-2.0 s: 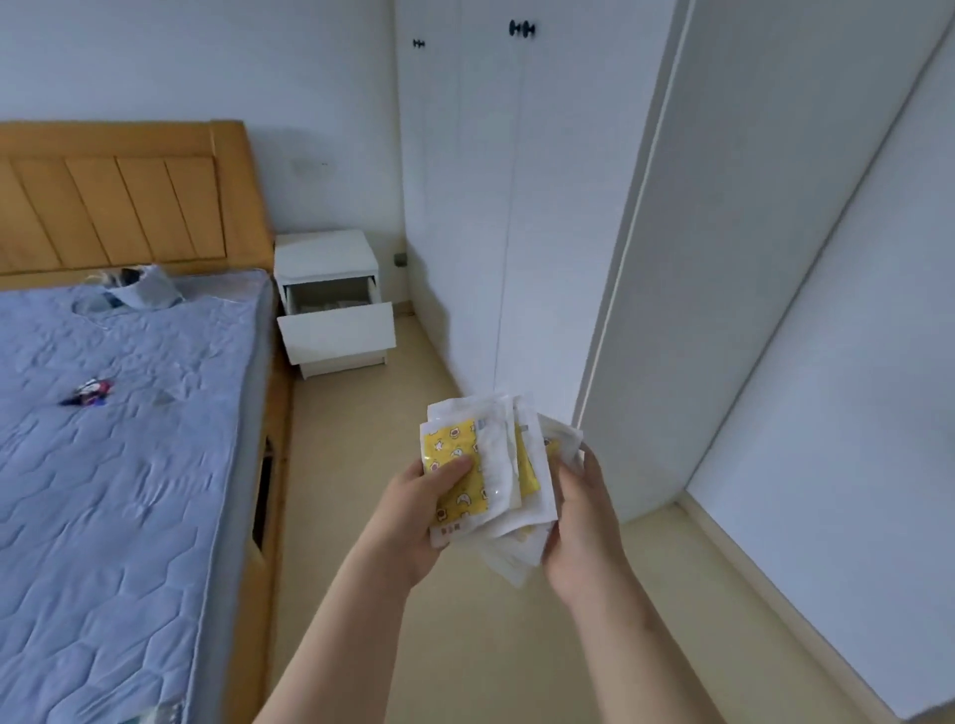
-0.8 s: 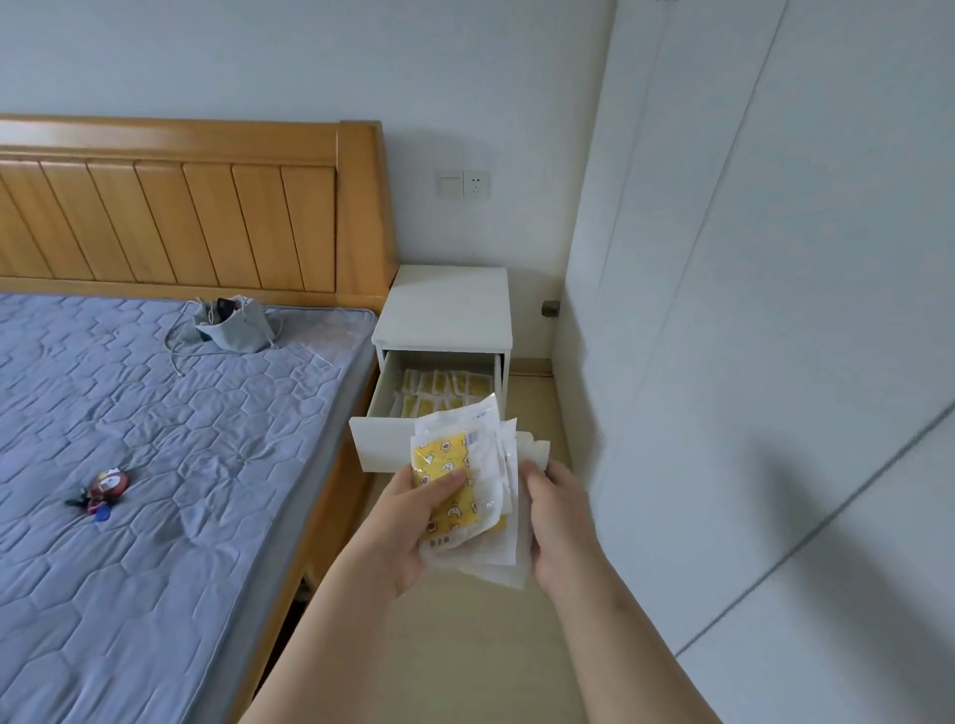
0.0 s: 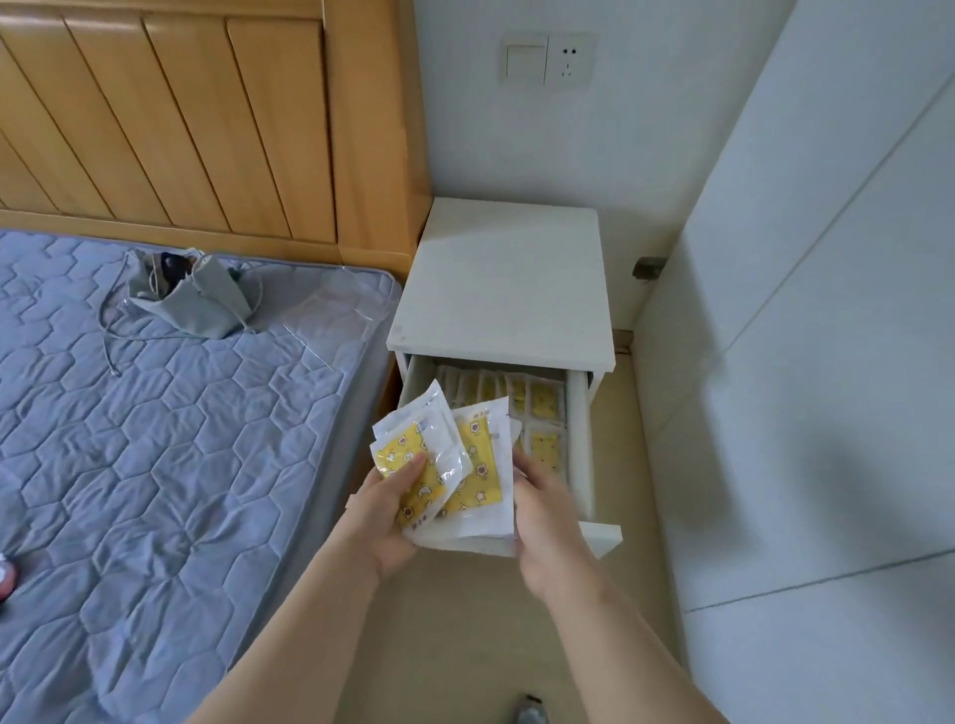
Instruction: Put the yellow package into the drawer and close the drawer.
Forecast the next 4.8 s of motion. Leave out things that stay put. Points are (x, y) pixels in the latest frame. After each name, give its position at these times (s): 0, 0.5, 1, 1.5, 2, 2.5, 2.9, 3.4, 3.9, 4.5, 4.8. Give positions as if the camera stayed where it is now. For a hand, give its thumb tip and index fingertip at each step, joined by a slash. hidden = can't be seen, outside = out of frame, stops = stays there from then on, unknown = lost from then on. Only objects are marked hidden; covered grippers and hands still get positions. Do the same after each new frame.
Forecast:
stack of yellow and white packages: (452, 467) (469, 430) (471, 444) (466, 461) (469, 445) (481, 416) (486, 420) (499, 399) (508, 388) (499, 390) (494, 388)
left hand: (434, 455)/(441, 445) (465, 418)/(455, 409) (467, 429)/(463, 422) (468, 452)/(460, 444) (475, 437)/(461, 424) (463, 395)/(476, 400) (472, 402)/(485, 406) (486, 373)/(497, 387) (500, 373)/(500, 373) (492, 381)/(498, 372) (486, 380)/(491, 373)
right hand: (492, 466)/(471, 451) (504, 416)/(489, 423) (496, 441)/(491, 447) (489, 468)/(485, 469) (485, 430)/(493, 430) (486, 418)/(492, 403) (491, 413)/(493, 407) (507, 394)/(510, 394) (527, 379)/(524, 380) (555, 392)/(558, 377) (523, 394)/(531, 377)

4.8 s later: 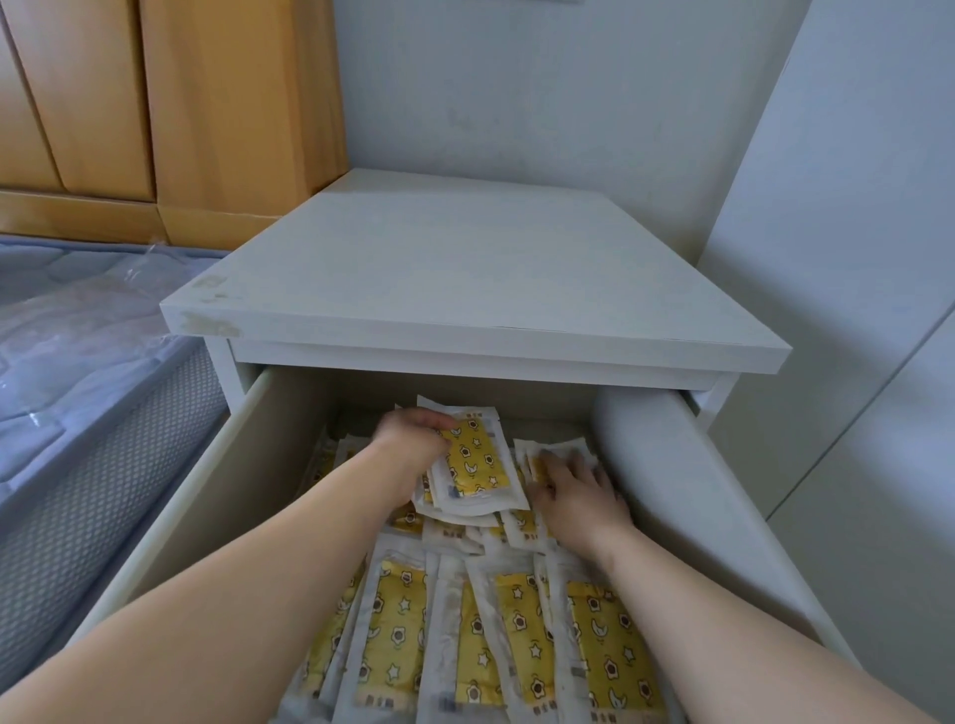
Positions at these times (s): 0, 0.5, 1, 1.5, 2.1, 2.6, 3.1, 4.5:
stack of yellow and white packages: (470, 460) (453, 455) (452, 436) (493, 459) (530, 447) (571, 455) (577, 440) (502, 429)
left hand: (450, 442)/(462, 423) (425, 434)/(439, 417) (425, 410)/(425, 393) (462, 437)/(462, 418) (479, 442)/(446, 403) (522, 502)/(514, 420) (498, 490)/(477, 435) (388, 408)/(364, 388)
right hand: (531, 475)/(541, 442) (515, 466)/(516, 443) (517, 477)/(514, 459) (511, 423)/(490, 471) (508, 449)/(514, 443) (559, 464)/(559, 459) (558, 443)/(563, 436) (499, 431)/(495, 432)

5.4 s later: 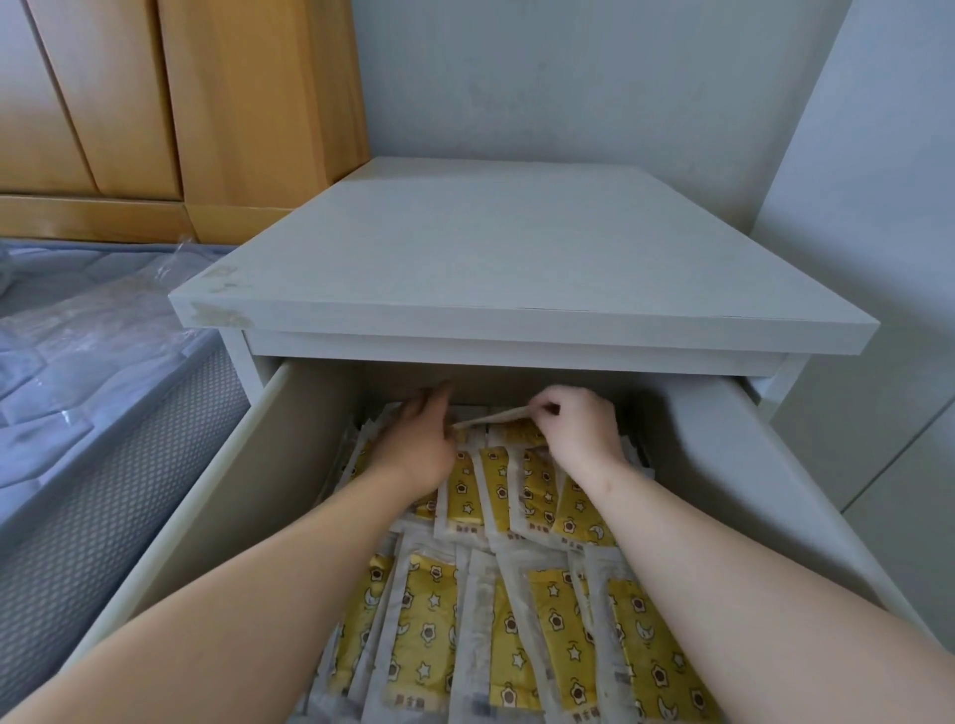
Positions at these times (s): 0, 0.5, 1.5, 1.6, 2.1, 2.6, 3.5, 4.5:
white nightstand drawer: (500, 561) (500, 561) (500, 561) (500, 561) (500, 561) (519, 641) (511, 520) (508, 457)
left hand: (453, 427)/(450, 372) (497, 453)/(479, 422) (472, 456)/(479, 423) (464, 458)/(479, 429) (387, 527)/(423, 488) outside (448, 529)/(435, 403) (449, 377)/(440, 257)
right hand: (534, 400)/(523, 397) (553, 444)/(539, 424) (575, 480)/(545, 458) (557, 474)/(531, 459) (443, 562)/(433, 543) outside (506, 527)/(523, 450) (522, 386)/(554, 271)

